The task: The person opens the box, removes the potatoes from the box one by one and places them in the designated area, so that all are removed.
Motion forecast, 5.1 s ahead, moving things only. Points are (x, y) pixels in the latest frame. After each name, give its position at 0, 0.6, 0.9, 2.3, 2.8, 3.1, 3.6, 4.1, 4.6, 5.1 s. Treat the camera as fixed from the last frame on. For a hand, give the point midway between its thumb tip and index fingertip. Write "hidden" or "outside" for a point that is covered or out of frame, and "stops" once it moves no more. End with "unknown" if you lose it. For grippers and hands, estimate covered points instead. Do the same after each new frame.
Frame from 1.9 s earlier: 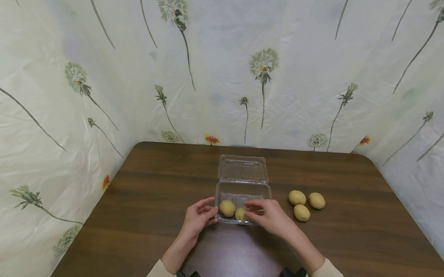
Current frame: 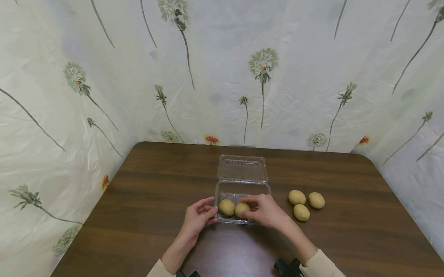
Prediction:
yellow potato: (243, 210) (245, 210) (247, 211) (255, 215) (257, 217) (258, 218) (260, 219) (264, 221) (268, 223) (274, 225)
right hand: (247, 205) (249, 204) (251, 205) (260, 210) (262, 212) (264, 212) (266, 214) (270, 215) (274, 217) (279, 218)

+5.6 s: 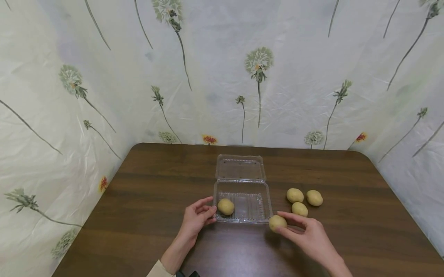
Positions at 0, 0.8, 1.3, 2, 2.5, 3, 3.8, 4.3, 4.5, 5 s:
yellow potato: (277, 223) (284, 225) (289, 226) (301, 224) (308, 223) (314, 218) (318, 215) stops
right hand: (283, 218) (289, 218) (295, 220) (307, 218) (314, 216) (321, 211) (324, 207) (322, 206) stops

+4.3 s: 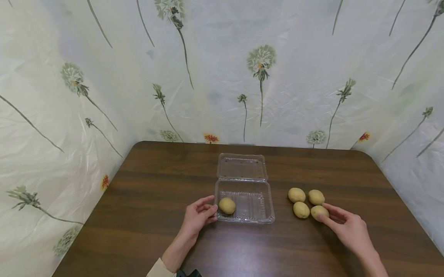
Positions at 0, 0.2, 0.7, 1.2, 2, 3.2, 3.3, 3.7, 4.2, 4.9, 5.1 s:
right hand: (325, 206) (324, 205) (323, 205) (323, 206) (325, 205) (329, 218) (326, 220) (319, 221) (310, 220) (294, 215) (291, 215)

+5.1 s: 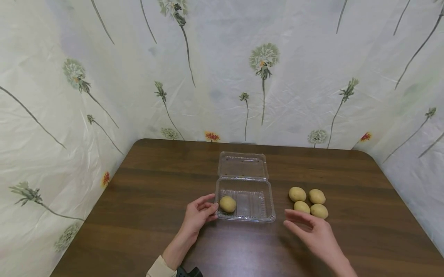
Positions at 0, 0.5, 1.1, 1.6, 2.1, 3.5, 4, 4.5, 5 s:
right hand: (291, 214) (282, 210) (265, 205) (254, 200) (244, 195) (233, 200) (234, 199) (236, 197) (241, 199)

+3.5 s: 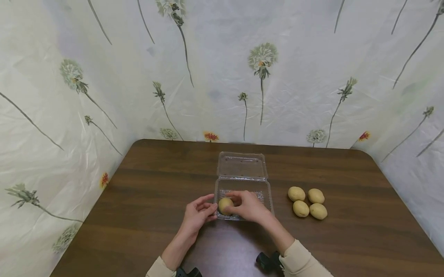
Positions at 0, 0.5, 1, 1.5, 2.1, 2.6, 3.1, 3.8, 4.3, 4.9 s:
yellow potato: (226, 205) (228, 204) (231, 202) (233, 204) (237, 205) (241, 206) (246, 207) (252, 211) (259, 212) (268, 214)
right hand: (232, 200) (233, 199) (235, 197) (240, 199) (242, 201) (247, 202) (253, 203) (259, 206) (265, 207) (274, 209)

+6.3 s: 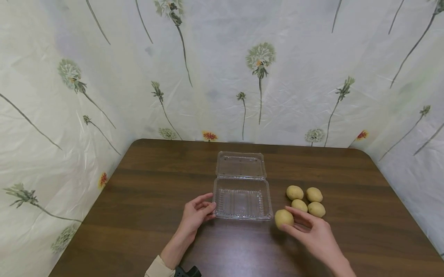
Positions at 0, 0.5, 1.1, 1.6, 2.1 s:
yellow potato: (284, 219) (293, 222) (300, 223) (306, 222) (308, 223)
right hand: (290, 214) (299, 216) (305, 216) (310, 215) (312, 214)

